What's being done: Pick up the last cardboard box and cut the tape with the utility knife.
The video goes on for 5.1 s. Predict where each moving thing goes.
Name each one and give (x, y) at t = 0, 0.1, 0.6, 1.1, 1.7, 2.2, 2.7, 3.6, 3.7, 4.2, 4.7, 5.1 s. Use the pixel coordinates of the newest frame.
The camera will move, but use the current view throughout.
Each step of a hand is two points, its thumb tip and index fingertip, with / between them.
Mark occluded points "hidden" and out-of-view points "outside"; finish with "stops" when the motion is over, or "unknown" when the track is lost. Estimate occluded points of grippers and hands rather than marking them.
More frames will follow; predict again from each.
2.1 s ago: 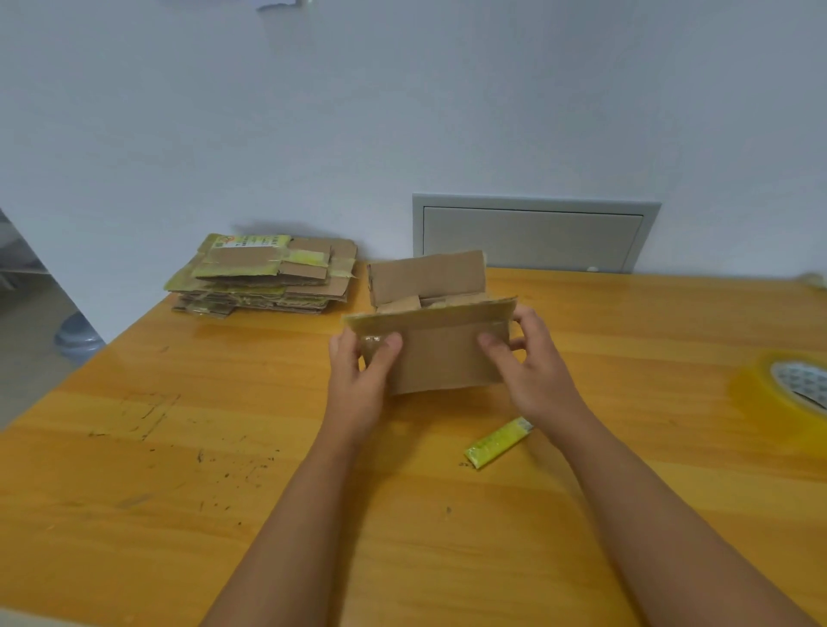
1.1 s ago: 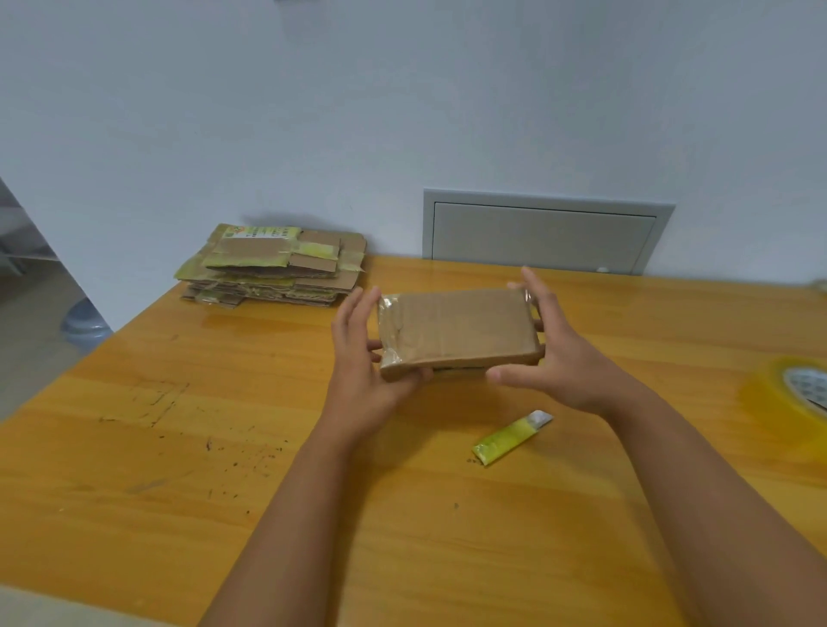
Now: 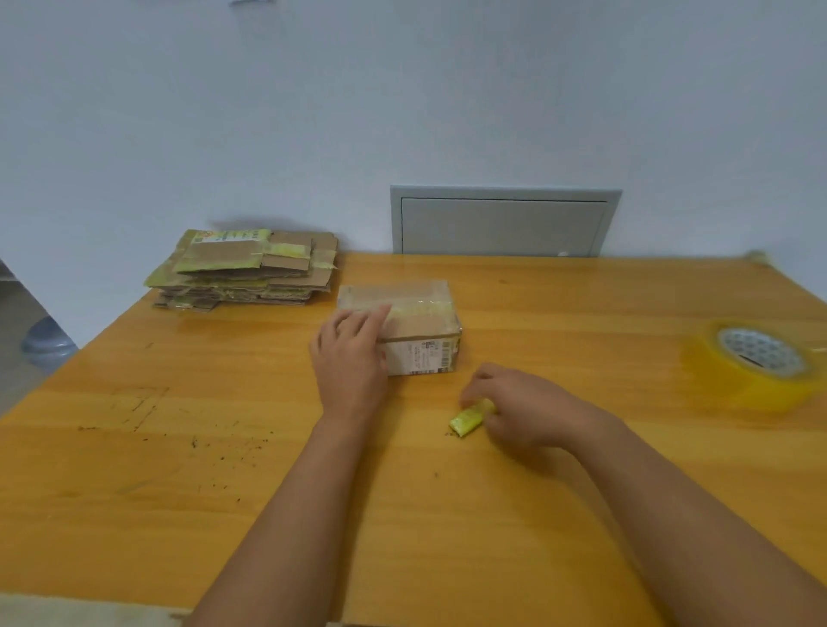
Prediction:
small brown cardboard box: (401, 327) (401, 328) (401, 318) (415, 315) (527, 401) (522, 400) stops
yellow utility knife: (476, 415) (470, 423) (549, 329) (552, 285) (561, 313) (533, 310) (523, 324) (524, 328) (522, 327) (519, 324) (521, 332) (529, 344)
left hand: (371, 344)/(382, 313) (386, 341)/(394, 322) (465, 337)/(400, 314) (476, 338)/(421, 315) (515, 375)/(502, 367) (483, 365)/(479, 352) (479, 367)/(479, 356) (480, 367)/(480, 355) (479, 367)/(479, 355) (480, 367)/(479, 356) (481, 368)/(480, 356) (480, 369)/(490, 346)
right hand: (487, 413)/(457, 401) (487, 419)/(460, 409) (523, 339)/(535, 325) (548, 265)/(534, 257) (534, 309)/(527, 311) (521, 309)/(517, 310) (510, 322)/(507, 320) (510, 323)/(508, 323) (509, 324)/(507, 324) (505, 320)/(503, 317) (509, 329)/(505, 335) (518, 343)/(515, 352)

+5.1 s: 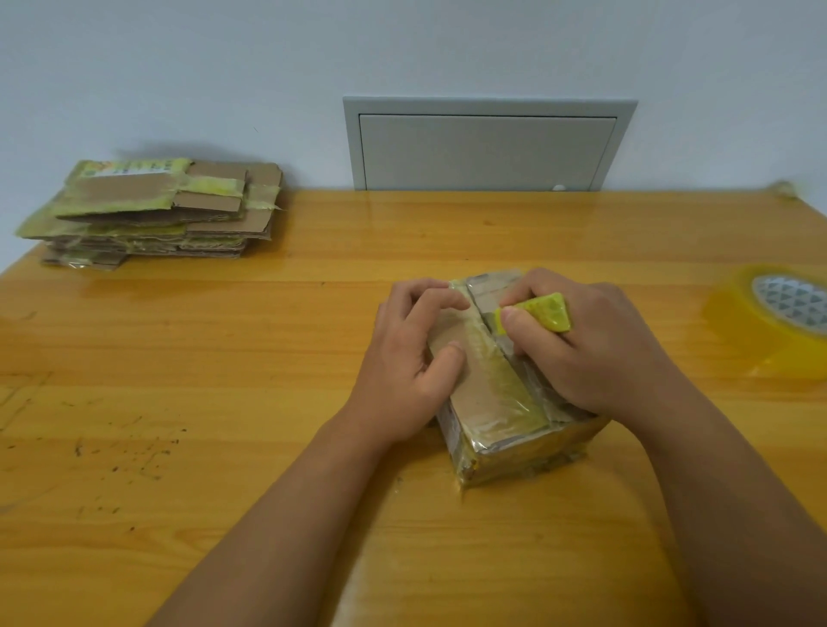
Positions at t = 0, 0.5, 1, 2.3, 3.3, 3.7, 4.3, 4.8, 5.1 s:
small brown cardboard box: (505, 381) (483, 348) (479, 337) (475, 320) (465, 309) (464, 310) (462, 310) (464, 309) (462, 300)
yellow utility knife: (529, 315) (505, 293) (527, 303) (547, 314) (574, 312) (548, 310) (550, 312) (558, 310) (607, 289)
left hand: (456, 343)/(470, 309) (515, 429)/(470, 340) (509, 400)/(463, 328) (501, 382)/(465, 316) (487, 360)/(465, 311) (488, 362)/(464, 313) (487, 364)/(462, 315) (491, 360)/(464, 313) (491, 356)/(468, 303)
right hand: (509, 307)/(503, 319) (486, 285)/(479, 293) (512, 293)/(507, 306) (525, 305)/(518, 322) (552, 301)/(539, 316) (533, 297)/(519, 304) (533, 301)/(521, 317) (537, 304)/(525, 321) (598, 266)/(578, 283)

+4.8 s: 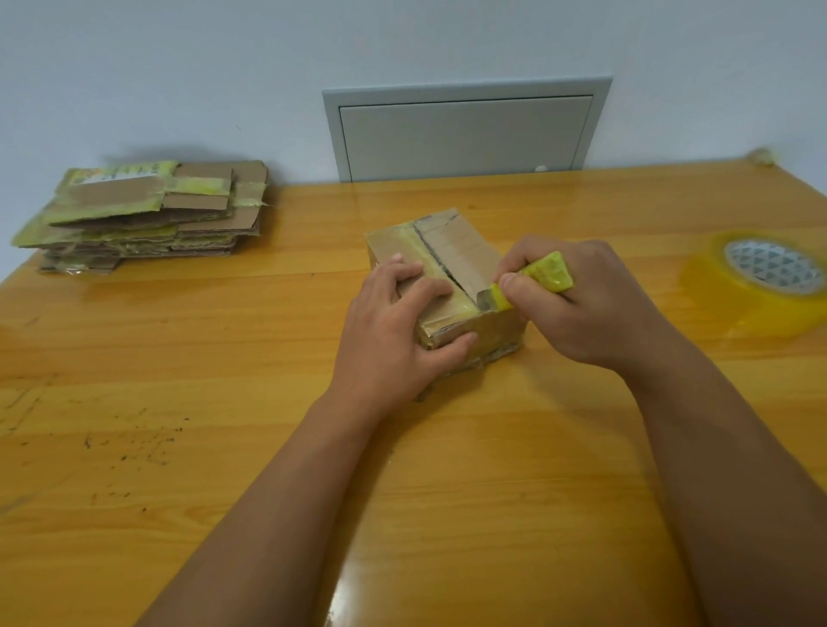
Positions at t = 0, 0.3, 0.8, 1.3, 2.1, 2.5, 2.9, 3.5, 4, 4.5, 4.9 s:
small brown cardboard box: (445, 290) (441, 281) (428, 313) (392, 301) (383, 294) (382, 296) (382, 296) (384, 293) (404, 297) (399, 302) (391, 303)
yellow utility knife: (527, 282) (572, 259) (517, 256) (536, 266) (511, 278) (511, 279) (513, 286) (558, 260) (540, 263) (537, 256) (540, 277)
left hand: (472, 335)/(446, 293) (470, 332)/(448, 283) (520, 346)/(462, 311) (459, 291)/(423, 284) (421, 270)/(418, 271) (420, 270)/(419, 270) (419, 264)/(417, 268) (439, 275)/(424, 277) (421, 296)/(422, 314) (403, 296)/(421, 294) (402, 294)/(426, 283)
right hand: (507, 277)/(498, 295) (562, 238)/(546, 255) (512, 245)/(500, 234) (528, 248)/(516, 250) (502, 265)/(494, 269) (501, 264)/(494, 269) (504, 271)/(492, 286) (555, 243)/(541, 253) (537, 243)/(522, 247) (522, 244)/(515, 232) (514, 270)/(508, 286)

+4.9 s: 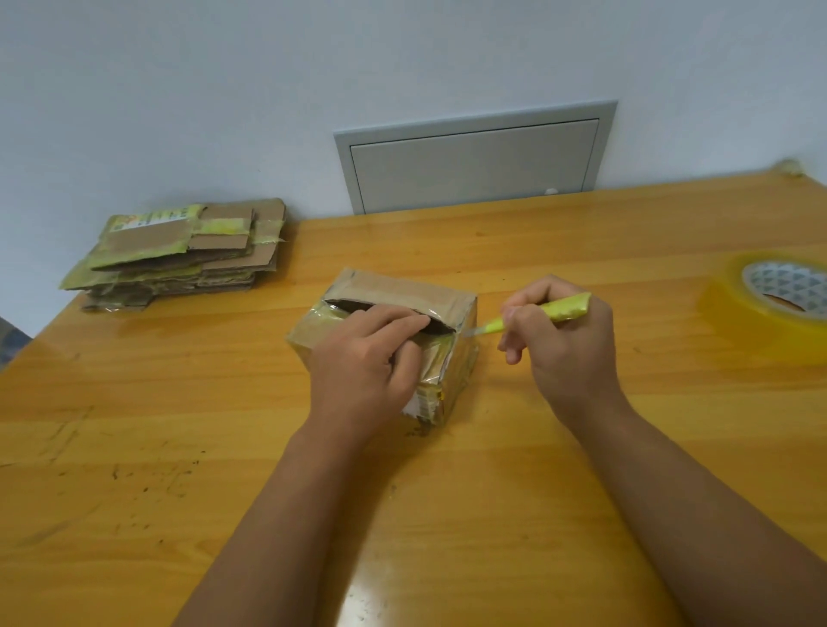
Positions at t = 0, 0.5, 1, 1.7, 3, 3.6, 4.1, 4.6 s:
small brown cardboard box: (392, 340) (390, 342) (391, 342) (391, 341) (405, 322) (386, 309) (401, 326) (401, 336)
yellow utility knife: (535, 314) (525, 314) (517, 320) (543, 301) (502, 310) (558, 287) stops
left hand: (400, 331)/(426, 318) (398, 330)/(426, 316) (400, 329)/(427, 315) (427, 318)/(428, 312) (453, 313)/(387, 275) (454, 300)/(401, 272) (434, 320)/(423, 319) (489, 358)/(431, 333)
right hand: (508, 308)/(504, 323) (503, 306)/(498, 316) (493, 314)/(491, 323) (522, 295)/(517, 304) (471, 304)/(473, 289) (549, 273)/(521, 281) (551, 268)/(530, 282) (551, 268)/(526, 318)

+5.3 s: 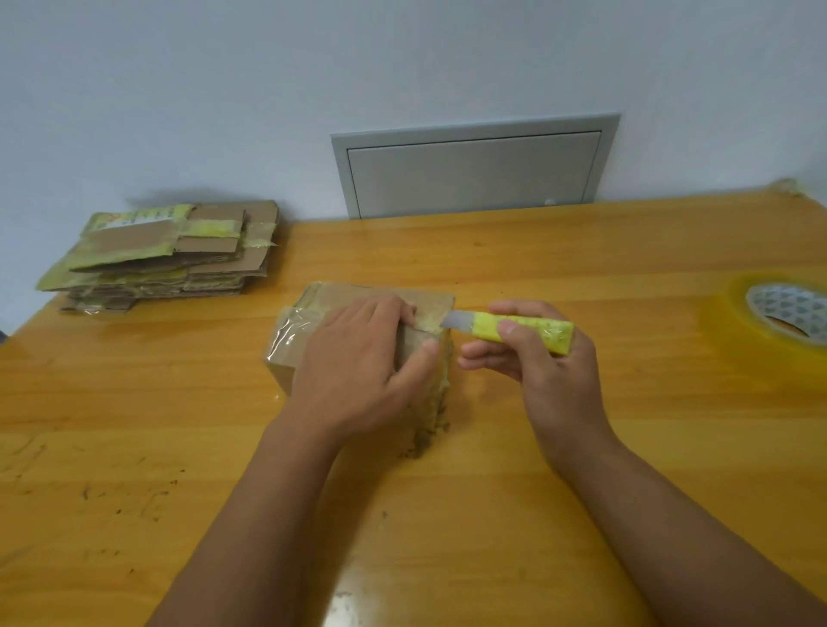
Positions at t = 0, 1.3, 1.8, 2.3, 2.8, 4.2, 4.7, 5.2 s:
yellow utility knife: (510, 330) (475, 341) (487, 341) (532, 332) (506, 335) (502, 325) (494, 324) (514, 313)
left hand: (433, 343)/(410, 327) (443, 372)/(377, 361) (413, 335)/(396, 352) (425, 326)/(421, 278) (413, 313)/(418, 276) (412, 309)/(421, 283) stops
right hand: (501, 318)/(486, 307) (454, 347)/(449, 289) (465, 344)/(457, 295) (507, 325)/(506, 320) (483, 333)/(478, 326) (486, 321)/(477, 314) (480, 316)/(471, 315) (498, 305)/(490, 305)

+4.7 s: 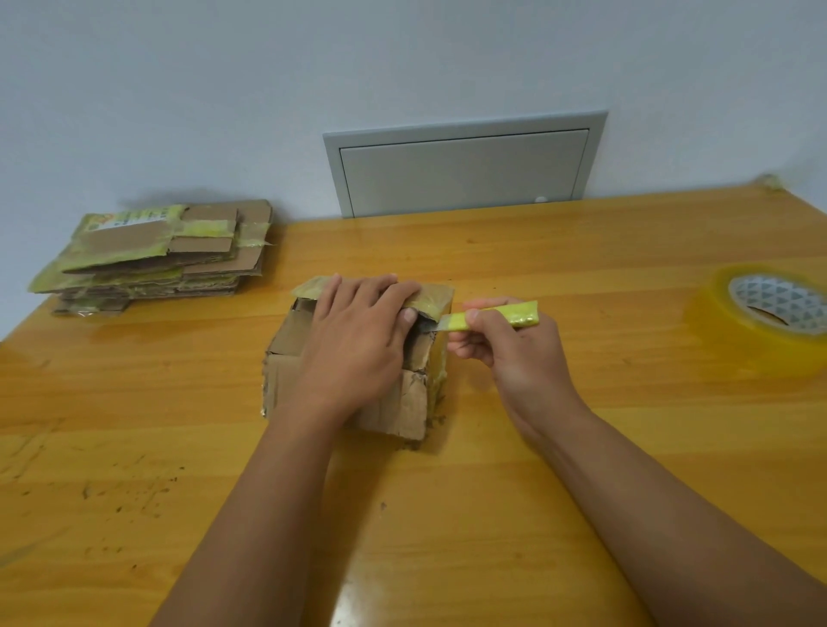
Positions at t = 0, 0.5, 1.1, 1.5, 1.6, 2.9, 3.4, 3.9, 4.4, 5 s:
small brown cardboard box: (364, 356) (364, 354) (367, 352) (368, 341) (368, 341) (369, 327) (374, 325) (350, 356) (343, 356) (308, 368)
yellow utility knife: (487, 318) (513, 305) (513, 310) (511, 310) (521, 301) (541, 554) outside stops
left hand: (407, 303)/(416, 278) (408, 301)/(416, 278) (404, 305)/(392, 316) (413, 315)/(389, 248) (412, 312)/(389, 248) (370, 309)/(345, 285) (359, 345)/(294, 282) (331, 370)/(255, 321) (258, 357)/(269, 336) (359, 327)/(307, 272)
right hand: (473, 311)/(464, 309) (491, 300)/(483, 300) (488, 304)/(480, 305) (483, 304)/(476, 300) (496, 295)/(491, 293) (493, 437)/(495, 376) (434, 386)/(463, 356) (369, 357)/(445, 266) (408, 379)/(433, 285) (361, 457)/(380, 343)

